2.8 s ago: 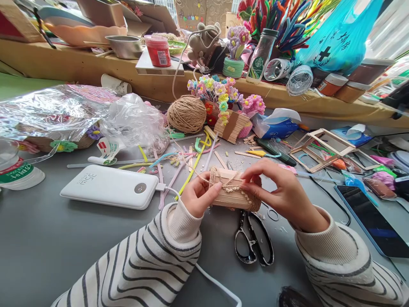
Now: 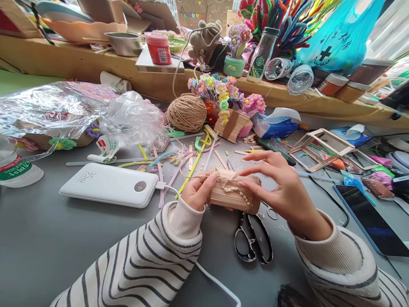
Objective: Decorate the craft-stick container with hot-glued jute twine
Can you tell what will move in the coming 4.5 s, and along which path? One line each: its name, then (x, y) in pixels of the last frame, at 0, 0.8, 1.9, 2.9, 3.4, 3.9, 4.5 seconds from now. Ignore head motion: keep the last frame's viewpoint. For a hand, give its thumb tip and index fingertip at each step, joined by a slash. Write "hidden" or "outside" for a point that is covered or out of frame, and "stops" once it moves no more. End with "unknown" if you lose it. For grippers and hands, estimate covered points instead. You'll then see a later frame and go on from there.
craft-stick container with jute twine: (234, 191) (234, 190) (233, 189) (233, 187) (225, 181) stops
pink hot glue gun: (290, 180) (290, 180) (290, 180) (290, 180) (285, 174) (283, 172) (291, 166)
left hand: (221, 173)/(224, 181) (227, 181)/(227, 177) (228, 181)/(226, 177) (225, 182)/(225, 176) (220, 181)/(217, 172) (219, 176)/(215, 170) (219, 176)/(216, 170)
right hand: (242, 183)/(240, 177) (236, 186)/(232, 185) (242, 190)/(230, 184) (235, 199)/(229, 186) (263, 185)/(261, 168) (274, 179)/(287, 181) (285, 174)/(297, 170)

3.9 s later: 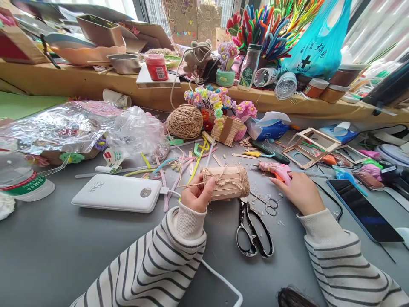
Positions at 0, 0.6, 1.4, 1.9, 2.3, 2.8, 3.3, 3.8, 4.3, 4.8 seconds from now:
pink hot glue gun: (279, 171) (284, 164) (272, 171) (268, 174) stops
left hand: (218, 177)/(215, 173) (218, 177)/(215, 172) (213, 175)/(214, 174) (210, 174)/(213, 182) stops
right hand: (271, 178)/(284, 180) (279, 172)/(291, 168) (264, 183)/(277, 177) (259, 185)/(275, 179) (258, 185)/(275, 180) (259, 186)/(275, 184) (260, 186)/(275, 185) (262, 185)/(276, 185) stops

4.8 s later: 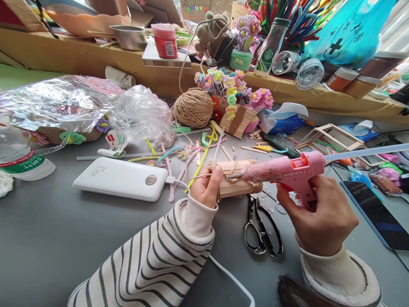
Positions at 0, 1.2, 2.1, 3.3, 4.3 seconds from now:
pink hot glue gun: (294, 171) (298, 174) (312, 151) (298, 167) (298, 167)
right hand: (281, 182)/(298, 184) (284, 184)/(300, 180) (304, 159)/(304, 165) (248, 163)/(245, 166) (236, 171)/(233, 173)

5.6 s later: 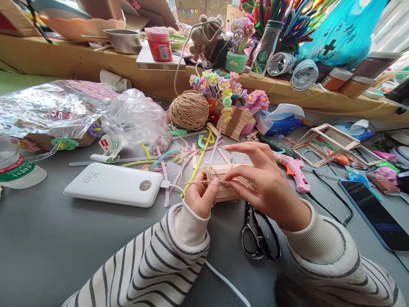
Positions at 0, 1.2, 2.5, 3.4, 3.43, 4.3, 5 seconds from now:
right hand: (231, 179)/(228, 183) (231, 205)/(227, 187) (228, 207)/(225, 187) (229, 206)/(226, 186) (229, 206)/(226, 187) (228, 217)/(227, 184) (231, 214)/(230, 184)

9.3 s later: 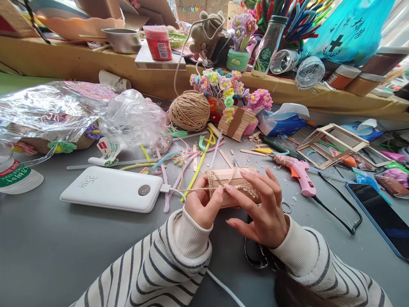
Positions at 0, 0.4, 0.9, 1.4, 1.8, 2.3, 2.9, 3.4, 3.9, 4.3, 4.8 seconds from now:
craft-stick container with jute twine: (233, 187) (233, 187) (233, 187) (233, 187) (233, 187) (233, 187) (234, 184) (218, 169) (219, 171) (215, 168) (221, 173)
small silver scissors: (286, 207) (286, 207) (286, 207) (286, 207) (286, 207) (286, 207) (286, 207) (286, 207) (286, 207) (286, 207) (279, 205)
left hand: (228, 186)/(224, 177) (227, 186)/(224, 177) (228, 187)/(224, 177) (228, 186)/(225, 177) (228, 186)/(225, 176) (228, 186)/(225, 178) (222, 187)/(224, 175) (222, 193)/(214, 175) (227, 191)/(216, 170) (221, 186)/(207, 162) (217, 187)/(212, 164)
right hand: (231, 220)/(228, 189) (231, 220)/(228, 189) (231, 219)/(228, 190) (229, 219)/(227, 190) (230, 220)/(227, 189) (230, 220)/(227, 189) (264, 187)/(272, 164) (296, 218)/(291, 208) (286, 224)/(282, 227) (320, 225)/(313, 217) (285, 206)/(285, 207)

